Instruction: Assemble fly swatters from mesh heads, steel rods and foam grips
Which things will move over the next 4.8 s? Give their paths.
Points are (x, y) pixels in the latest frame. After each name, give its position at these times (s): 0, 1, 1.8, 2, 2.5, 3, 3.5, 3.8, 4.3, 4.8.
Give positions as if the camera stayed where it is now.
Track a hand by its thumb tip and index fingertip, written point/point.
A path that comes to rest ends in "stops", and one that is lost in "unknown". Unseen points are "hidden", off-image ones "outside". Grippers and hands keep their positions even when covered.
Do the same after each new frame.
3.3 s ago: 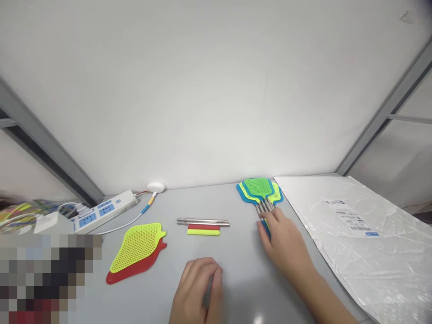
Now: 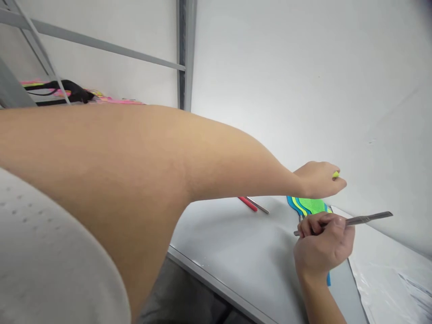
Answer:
yellow mesh swatter head: (201, 177) (201, 177) (201, 177) (201, 177) (201, 177) (201, 177) (201, 177) (201, 177) (210, 176) (210, 178)
yellow foam grip: (335, 175) (264, 221) hidden hidden hidden (261, 216) (251, 217) (254, 217) (250, 216) (249, 216)
telescopic steel rod: (346, 222) (322, 190) (273, 214) (275, 215) (268, 214) (271, 205) (257, 198) (257, 197) (237, 201) (235, 206)
left hand: (338, 181)/(329, 185) (279, 229)/(266, 226) (272, 233)/(280, 233) (270, 234)/(283, 234) (262, 227)/(270, 231) (277, 197)/(283, 203) (263, 185)/(264, 198) (258, 183)/(259, 196) (218, 182)/(221, 175) (215, 178)/(218, 174)
right hand: (337, 217)/(325, 223) (318, 179)/(314, 205) (265, 206)/(253, 206) (266, 205)/(252, 208) (260, 208)/(253, 221) (256, 206)/(249, 215) (250, 206)/(246, 216) (250, 207)/(248, 215) (247, 212)/(246, 215) (247, 216)/(246, 216)

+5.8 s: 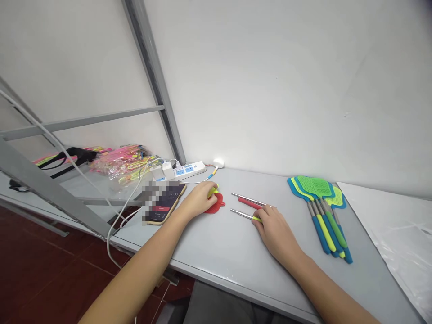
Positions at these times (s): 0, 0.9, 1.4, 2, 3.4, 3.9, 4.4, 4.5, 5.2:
yellow mesh swatter head: (213, 192) (219, 195) (220, 196) (220, 196) (222, 196) (228, 190) (276, 207) (275, 208) (174, 220)
yellow foam grip: (258, 219) (259, 219) (258, 219) (257, 220) hidden (281, 243) outside outside outside
telescopic steel rod: (244, 214) (245, 213) (244, 213) (243, 215) (250, 212) (261, 224) (324, 287) (330, 297) (265, 271)
left hand: (214, 196)/(219, 190) (219, 190)/(219, 182) (225, 197)/(218, 187) (226, 197)/(217, 186) (227, 194)/(228, 193) (242, 198)/(252, 198) (321, 252)/(336, 274) (321, 255)/(338, 278) (239, 255)/(254, 254)
right hand: (256, 219)/(255, 220) (257, 218)/(256, 220) (256, 219)/(255, 220) (255, 220)/(253, 222) (260, 217)/(258, 220) (267, 232)/(263, 232) (316, 264)/(321, 294) (319, 272)/(327, 302) (325, 308)/outside

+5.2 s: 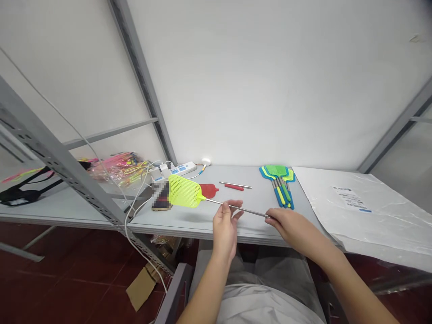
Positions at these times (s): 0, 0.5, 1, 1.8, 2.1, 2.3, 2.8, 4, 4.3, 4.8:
yellow mesh swatter head: (184, 192) (136, 186) (160, 178) (163, 188) (172, 193) (175, 199) (202, 200) (219, 169) (235, 163) (277, 157)
yellow foam grip: (321, 224) (342, 216) (394, 212) (384, 204) (392, 207) (393, 215) (346, 209) (262, 213) (264, 203) (288, 180)
telescopic steel rod: (240, 209) (232, 199) (255, 193) (267, 197) (277, 202) (291, 209) (277, 206) (246, 192) (251, 182) (283, 170)
left hand: (225, 202)/(233, 202) (176, 188)/(182, 191) (186, 181)/(192, 180) (213, 189)/(217, 189) (201, 194)/(208, 191) (183, 202)/(193, 194) (212, 198)/(219, 191) (234, 179)/(243, 179) (243, 173)/(251, 176) (240, 181)/(243, 179)
right hand: (267, 217)/(275, 227) (300, 212)/(301, 215) (338, 207)/(338, 207) (336, 212)/(323, 205) (341, 202)/(335, 205) (349, 210)/(348, 214) (305, 201)/(300, 205) (267, 205)/(256, 213) (262, 204)/(258, 202) (292, 179)/(289, 185)

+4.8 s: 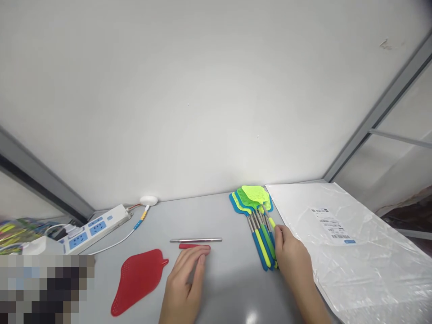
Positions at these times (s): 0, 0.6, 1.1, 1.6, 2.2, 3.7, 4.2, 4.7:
yellow foam grip: (273, 227) (271, 233) (273, 231) (277, 233) (270, 232) hidden (273, 242) (273, 242)
telescopic steel rod: (196, 239) (196, 239) (196, 239) (196, 239) (196, 239) (196, 239) (196, 239) (198, 248)
left hand: (204, 262)/(210, 251) (212, 266)/(218, 262) (205, 265)/(214, 263) (204, 265)/(213, 261) (205, 265)/(212, 256) unknown
right hand: (279, 229)/(275, 232) (269, 232)/(270, 234) (263, 240)/(269, 231) (276, 234)/(277, 235) (269, 230)/(268, 224) (239, 244)/(239, 231) (199, 266)/(196, 256) (203, 263)/(207, 243)

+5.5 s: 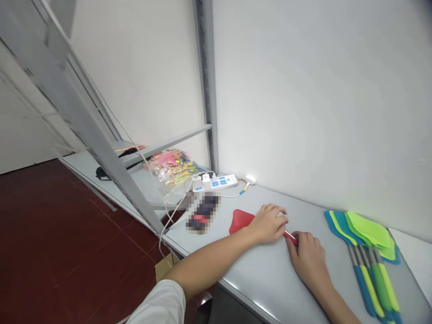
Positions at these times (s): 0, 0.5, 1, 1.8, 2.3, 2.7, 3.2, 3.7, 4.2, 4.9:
telescopic steel rod: (288, 234) (291, 234) (288, 222) (341, 233) (335, 233) (333, 232) (312, 222) (303, 215) (277, 200) (273, 210)
red foam grip: (289, 238) (288, 239) (288, 239) (286, 230) (288, 234) (287, 234) (287, 232) (292, 232) (284, 228) (280, 233)
left hand: (287, 226)/(291, 225) (287, 226)/(285, 226) (289, 224)/(288, 229) (296, 228)/(297, 232) (298, 233)/(297, 239) (299, 235)/(295, 240) (301, 231)/(297, 238) (306, 229)/(307, 233) (293, 218)/(291, 218) (270, 194)/(277, 207)
right hand: (290, 241)/(293, 240) (292, 240)/(297, 247) (288, 233)/(288, 240) (331, 226)/(320, 230) (323, 226)/(315, 231) (319, 226)/(311, 231) (304, 232)/(303, 223) (310, 228)/(308, 215) (291, 231)/(301, 213) (286, 234)/(285, 241)

